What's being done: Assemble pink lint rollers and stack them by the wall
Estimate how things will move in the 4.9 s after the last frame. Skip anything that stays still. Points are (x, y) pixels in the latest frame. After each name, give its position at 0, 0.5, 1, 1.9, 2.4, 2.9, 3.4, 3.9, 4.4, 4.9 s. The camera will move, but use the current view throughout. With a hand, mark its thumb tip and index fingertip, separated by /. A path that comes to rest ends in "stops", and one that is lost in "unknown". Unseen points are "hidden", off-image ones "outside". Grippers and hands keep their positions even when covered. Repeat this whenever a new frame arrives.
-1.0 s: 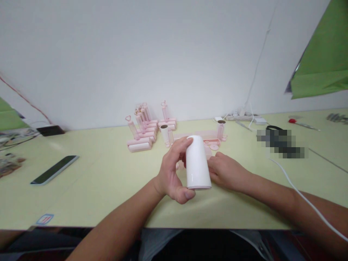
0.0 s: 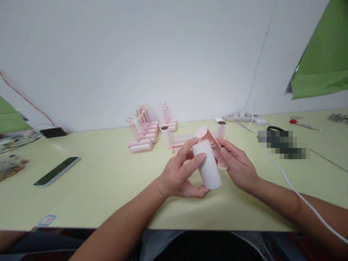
white lint paper roll: (207, 165) (206, 161) (202, 156) (196, 156) (195, 158) (196, 161) (197, 163) stops
pink roller housing: (214, 147) (213, 146) (210, 148) (206, 156) (205, 157) (206, 161) (208, 168) stops
left hand: (209, 193)/(207, 158) (208, 187)/(205, 156) (205, 181)/(200, 149) (201, 177)/(199, 142) (204, 181)/(201, 146) (206, 184)/(203, 150) (207, 188)/(207, 160) (207, 188)/(206, 160) (207, 192)/(204, 159) (210, 194)/(205, 158)
right hand: (220, 149)/(211, 141) (221, 155)/(213, 141) (216, 159)/(211, 139) (206, 164)/(196, 150) (206, 165)/(195, 152) (206, 169)/(193, 158) (206, 171)/(199, 166) (206, 171)/(196, 161) (205, 170)/(193, 160) (208, 167)/(195, 162)

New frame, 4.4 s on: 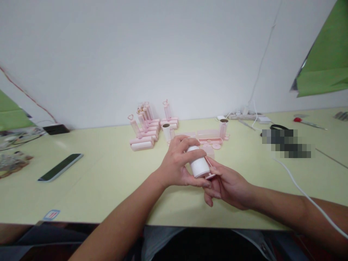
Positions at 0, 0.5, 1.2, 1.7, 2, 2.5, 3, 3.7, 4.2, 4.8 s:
right hand: (206, 168)/(194, 157) (209, 165)/(196, 160) (210, 165)/(196, 158) (210, 165)/(197, 160) (211, 165)/(197, 160) (211, 165)/(197, 160) (211, 166)/(197, 161) (210, 179)/(198, 166) (211, 179)/(197, 165) (213, 178)/(196, 160)

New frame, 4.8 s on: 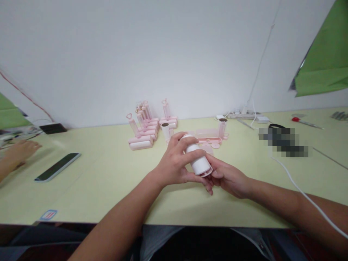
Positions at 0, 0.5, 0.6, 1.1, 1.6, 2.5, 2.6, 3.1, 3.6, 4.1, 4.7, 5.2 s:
white lint paper roll: (198, 159) (198, 159) (198, 159) (197, 159) (200, 152) (210, 141) (210, 141) (206, 146) (207, 153) (220, 169) (222, 170) (221, 172)
pink roller housing: (208, 162) (208, 163) (208, 163) (207, 163) (208, 149) (219, 137) (219, 138) (211, 138) (208, 146) (211, 165) (212, 167) (211, 170)
translucent pink roller handle: hidden hidden hidden hidden hidden (180, 151) (182, 150) (186, 151) (186, 151) (194, 162) (195, 164) (196, 167)
left hand: (205, 185)/(205, 155) (205, 185)/(205, 155) (206, 184)/(205, 155) (205, 180)/(207, 152) (202, 171)/(205, 144) (189, 159)/(185, 156) (190, 156)/(185, 156) (195, 159)/(190, 154) (193, 157)/(191, 151) (199, 168)/(205, 157) (201, 172)/(205, 162) (202, 173)/(206, 165)
right hand: (212, 177)/(195, 159) (208, 174)/(195, 157) (208, 174)/(195, 157) (207, 178)/(194, 158) (212, 165)/(201, 145) (211, 153)/(214, 136) (212, 152)/(214, 136) (211, 153)/(213, 139) (212, 153)/(213, 143) (215, 153)/(216, 141) (214, 153)/(213, 143) (212, 156)/(212, 146)

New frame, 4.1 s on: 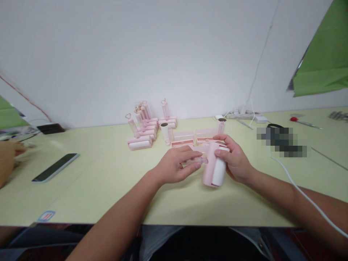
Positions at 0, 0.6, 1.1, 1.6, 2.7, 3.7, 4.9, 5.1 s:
white lint paper roll: (220, 168) (221, 169) (219, 171) (220, 175) (224, 163) (226, 162) (230, 162) (230, 161)
pink roller housing: (210, 165) (211, 166) (210, 169) (212, 172) (214, 161) (217, 160) (220, 160) (220, 159)
translucent pink roller handle: (194, 162) (195, 164) (195, 167) (198, 169) (195, 156) (198, 155) (201, 154) (201, 154)
pink heart-loop handle cap: hidden hidden hidden hidden (175, 161) (180, 154) (183, 152) (183, 152)
left hand: (198, 168)/(204, 157) (200, 171)/(205, 162) (201, 173)/(206, 165) (205, 174)/(204, 168) (179, 167)/(174, 166) (189, 160)/(188, 155) (193, 159)/(189, 153) (194, 160)/(189, 153)
right hand: (215, 153)/(215, 141) (213, 153)/(212, 142) (211, 155)/(211, 145) (210, 156)/(211, 150) (214, 146)/(213, 142) (217, 146)/(218, 142) stops

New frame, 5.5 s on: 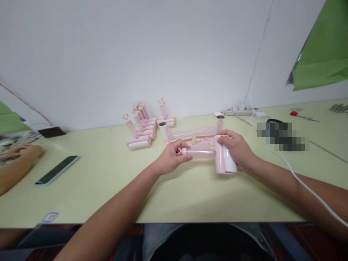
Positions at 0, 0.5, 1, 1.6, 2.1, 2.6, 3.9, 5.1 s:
white lint paper roll: (229, 157) (228, 157) (221, 168) (245, 158) (245, 158) (245, 158) (242, 162) (227, 165)
pink roller housing: (220, 155) (220, 155) (215, 162) (233, 153) (233, 153) (233, 153) (235, 166) (221, 167)
translucent pink roller handle: (200, 153) (200, 153) (199, 155) (204, 168) (207, 172) (201, 168) (202, 176) (207, 166)
pink heart-loop handle cap: (182, 152) (182, 152) (183, 154) (198, 167) (203, 170) (197, 166) hidden hidden
left hand: (193, 158)/(188, 152) (194, 158)/(188, 152) (192, 160)/(188, 154) (202, 173)/(194, 174) (207, 176)/(202, 177) (204, 171)/(199, 171) (197, 184)/(190, 176) (211, 171)/(208, 169)
right hand: (218, 141)/(216, 138) (218, 141)/(216, 139) (207, 153)/(205, 140) (210, 168)/(208, 169) (208, 171)/(210, 172) (201, 170)/(204, 169) (230, 151)/(225, 148) (215, 148)/(212, 145)

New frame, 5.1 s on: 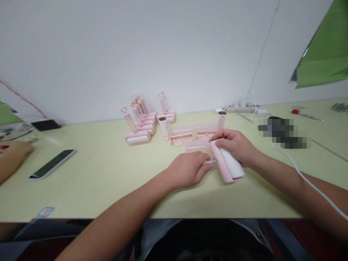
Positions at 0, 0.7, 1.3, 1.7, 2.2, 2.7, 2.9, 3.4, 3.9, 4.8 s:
white lint paper roll: (231, 162) (228, 167) (214, 139) (209, 137) (205, 138) (204, 140) (206, 140) (205, 142) (210, 146) (190, 107)
pink roller housing: (222, 164) (218, 168) (205, 147) (201, 145) (198, 143) (198, 144) (200, 146) (201, 147) (207, 142) (188, 101)
translucent pink roller handle: (208, 163) (207, 166) (195, 148) (191, 147) (189, 147) (189, 148) (191, 149) (187, 158) (191, 130) (181, 84)
pink heart-loop handle cap: hidden hidden hidden hidden hidden hidden hidden (172, 171) (178, 119) (173, 60)
translucent pink roller cover: (197, 146) (197, 146) (209, 138) (218, 132) (213, 128) (209, 133) (206, 139) (206, 141) (208, 150) (188, 111)
left hand: (211, 168)/(208, 166) (209, 171)/(205, 169) (198, 153)/(198, 153) (195, 150)/(195, 149) (193, 148)/(191, 152) (194, 149)/(189, 155) (195, 150)/(191, 156) (193, 147)/(195, 149) (193, 138)/(190, 123) (181, 73)/(177, 77)
right hand: (216, 145)/(213, 141) (211, 148)/(210, 143) (206, 155)/(202, 149) (216, 142)/(211, 135) (220, 136)/(218, 128) (216, 141)/(214, 130) (212, 147)/(208, 134) (209, 144)/(204, 140) (213, 135)/(199, 141) (215, 133)/(204, 141)

